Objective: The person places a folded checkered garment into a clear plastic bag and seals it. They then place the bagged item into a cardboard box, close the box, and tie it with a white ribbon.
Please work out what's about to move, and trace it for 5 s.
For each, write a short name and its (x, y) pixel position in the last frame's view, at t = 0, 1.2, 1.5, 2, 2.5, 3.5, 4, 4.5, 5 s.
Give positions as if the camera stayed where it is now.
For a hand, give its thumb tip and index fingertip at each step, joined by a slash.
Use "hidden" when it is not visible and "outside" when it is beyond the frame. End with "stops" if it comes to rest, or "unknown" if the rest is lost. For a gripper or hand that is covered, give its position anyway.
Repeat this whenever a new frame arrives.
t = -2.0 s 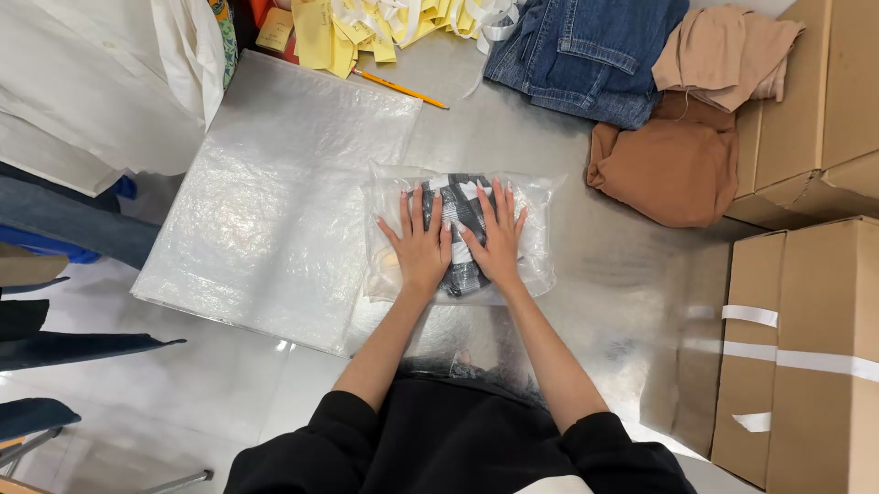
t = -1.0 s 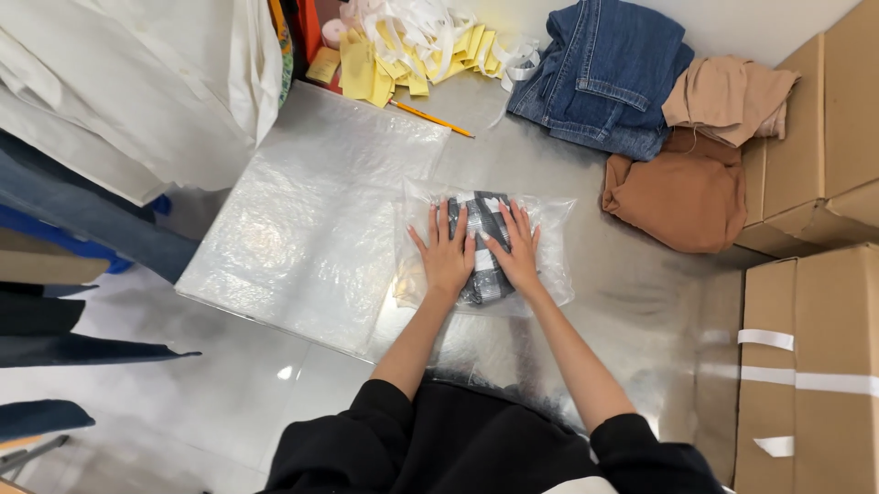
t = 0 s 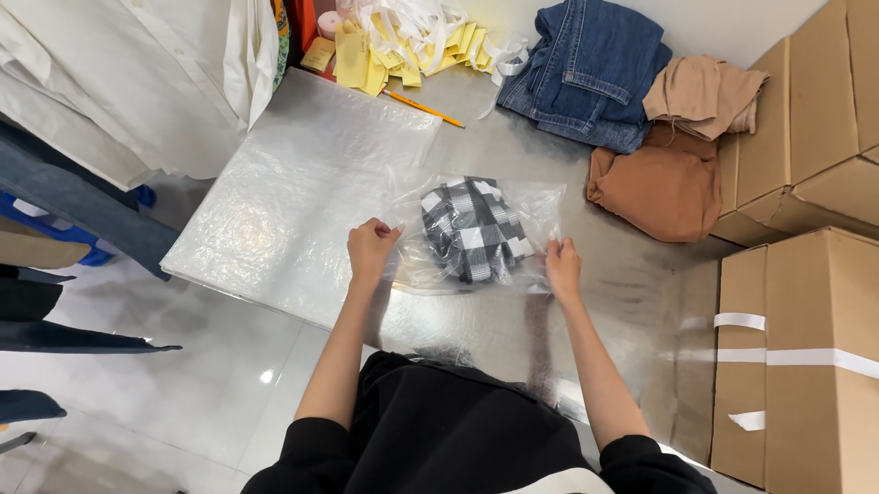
left hand: (401, 231)/(390, 235) (378, 216)/(382, 226) (396, 233)/(400, 248) (398, 249)/(400, 259) (393, 215)/(378, 204) (448, 214)/(430, 193) (434, 217)/(417, 202) (481, 199)/(476, 177) (477, 222)/(480, 197)
right hand: (554, 240)/(553, 250) (553, 244)/(549, 260) (550, 248)/(545, 262) (546, 261)/(545, 265) (567, 222)/(580, 218) (494, 214)/(507, 189) (532, 236)/(546, 218) (490, 191)/(493, 168) (486, 212)/(483, 194)

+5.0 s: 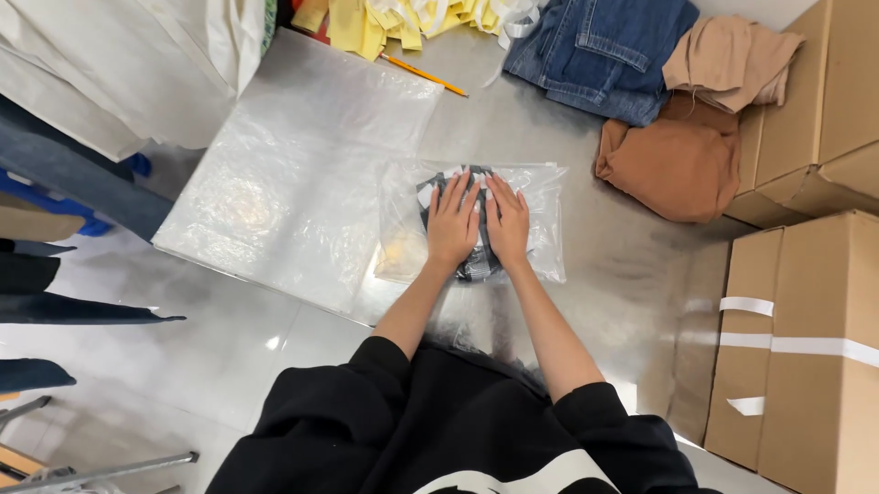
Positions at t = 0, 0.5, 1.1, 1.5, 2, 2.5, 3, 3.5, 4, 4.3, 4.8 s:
left hand: (477, 207)/(481, 181) (458, 197)/(451, 170) (468, 187)/(465, 163) (459, 196)/(458, 168) (442, 186)/(427, 161) (399, 193)/(382, 176) (450, 206)/(441, 183) (435, 213)/(425, 187) (401, 210)/(397, 197) (392, 220)/(384, 222) (389, 235)/(378, 229)
right hand: (487, 197)/(485, 177) (500, 196)/(499, 177) (475, 181)/(476, 159) (458, 186)/(456, 167) (488, 181)/(489, 160) (508, 202)/(516, 176) (534, 211)/(532, 190) (517, 217)/(522, 192) (550, 218)/(560, 203) (552, 225)/(563, 232) (554, 230)/(563, 232)

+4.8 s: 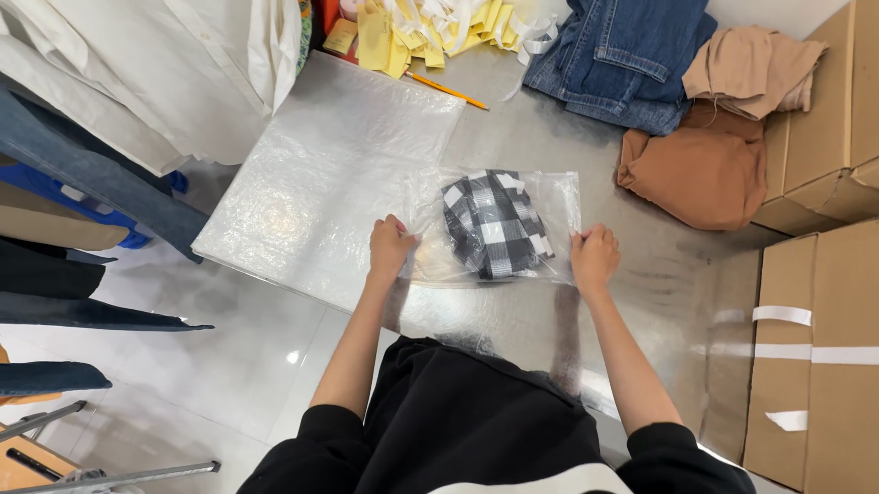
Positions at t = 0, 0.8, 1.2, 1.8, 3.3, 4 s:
left hand: (415, 240)/(404, 234) (419, 238)/(406, 235) (415, 225)/(404, 227) (415, 209)/(415, 208) (413, 161)/(412, 160) (413, 196)/(410, 195)
right hand: (577, 236)/(586, 238) (590, 233)/(595, 237) (591, 226)/(595, 230) (577, 221)/(577, 223) (577, 189)/(568, 196) (579, 190)/(574, 199)

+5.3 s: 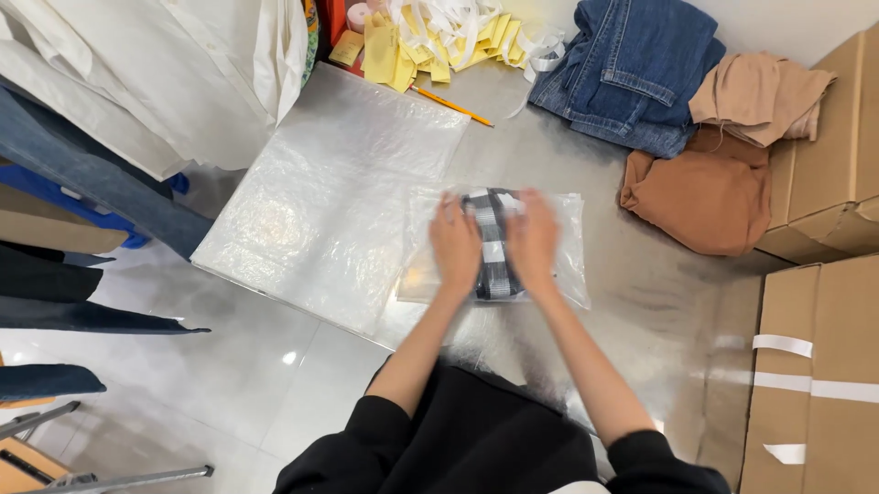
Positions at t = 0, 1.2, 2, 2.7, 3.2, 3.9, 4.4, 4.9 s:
checkered garment in clear plastic bag: (493, 246) (496, 246) (427, 207) (287, 243) stops
left hand: (470, 207)/(461, 196) (421, 237)/(402, 214) (332, 215)/(337, 220) (189, 225)/(190, 221) (279, 114)/(300, 120) outside unknown
right hand: (513, 212)/(521, 193) (588, 236)/(607, 232) (532, 192)/(530, 198) (398, 179)/(406, 175) (558, 252)/(563, 242) unknown

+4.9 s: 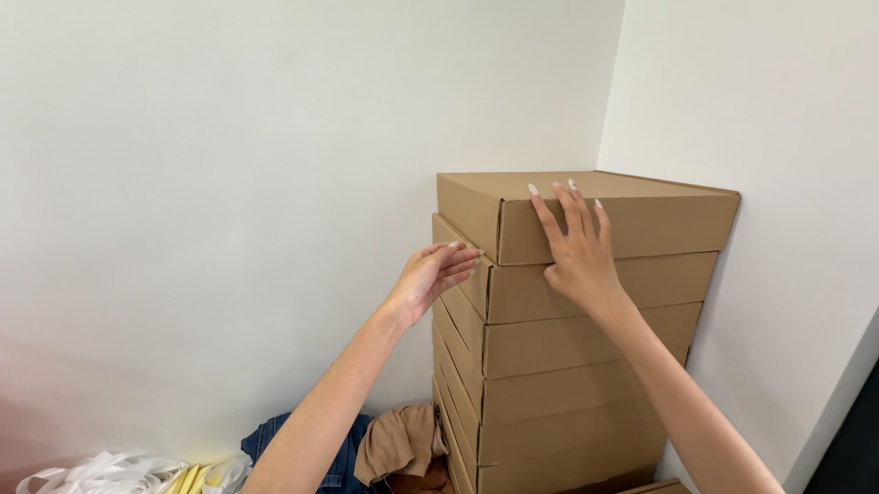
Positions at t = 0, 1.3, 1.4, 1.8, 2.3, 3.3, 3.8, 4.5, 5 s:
brown cardboard box with hinged lid: (580, 215) (623, 343) (587, 356) (286, 442) outside outside outside outside outside
left hand: (458, 244)/(467, 246) (395, 356)/(416, 357) (310, 417)/(358, 390) outside outside outside outside outside outside
right hand: (563, 265)/(535, 196) (448, 454)/(392, 415) outside/(344, 487) outside outside outside outside outside outside

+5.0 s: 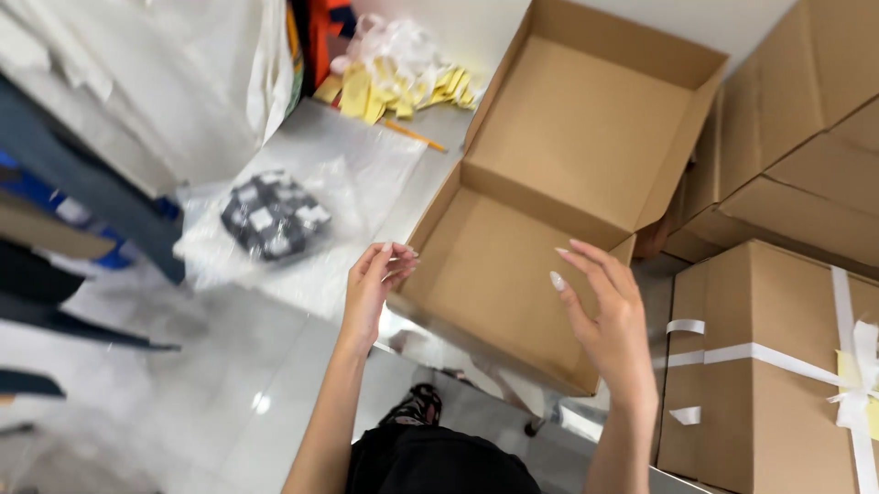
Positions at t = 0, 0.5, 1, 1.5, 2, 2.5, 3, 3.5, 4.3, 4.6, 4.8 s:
checkered garment in clear plastic bag: (275, 217) (275, 217) (275, 217) (274, 204) (275, 203) (420, 205) (530, 233) (532, 245) (523, 240) stops
brown cardboard box with hinged lid: (529, 247) (529, 247) (529, 247) (529, 247) (529, 247) (529, 247) (529, 247) (529, 247) (536, 222) stops
left hand: (388, 245)/(407, 252) (291, 290)/(309, 295) (199, 220)/(198, 223) (194, 213)/(181, 221) (189, 215)/(198, 225) (327, 168)/(336, 183) (461, 191)/(457, 193) (459, 214)/(464, 199) (499, 98)/(493, 117) (496, 126)/(485, 114) (484, 153)/(479, 113)
right hand: (556, 282)/(559, 254) (496, 288)/(497, 280) (325, 206)/(336, 230) (344, 187)/(366, 195) (339, 179)/(350, 190) (515, 224)/(517, 233) (609, 262)/(618, 269) (601, 278)/(620, 253) (635, 254)/(638, 249) (632, 252)/(634, 248) (645, 239)/(639, 235)

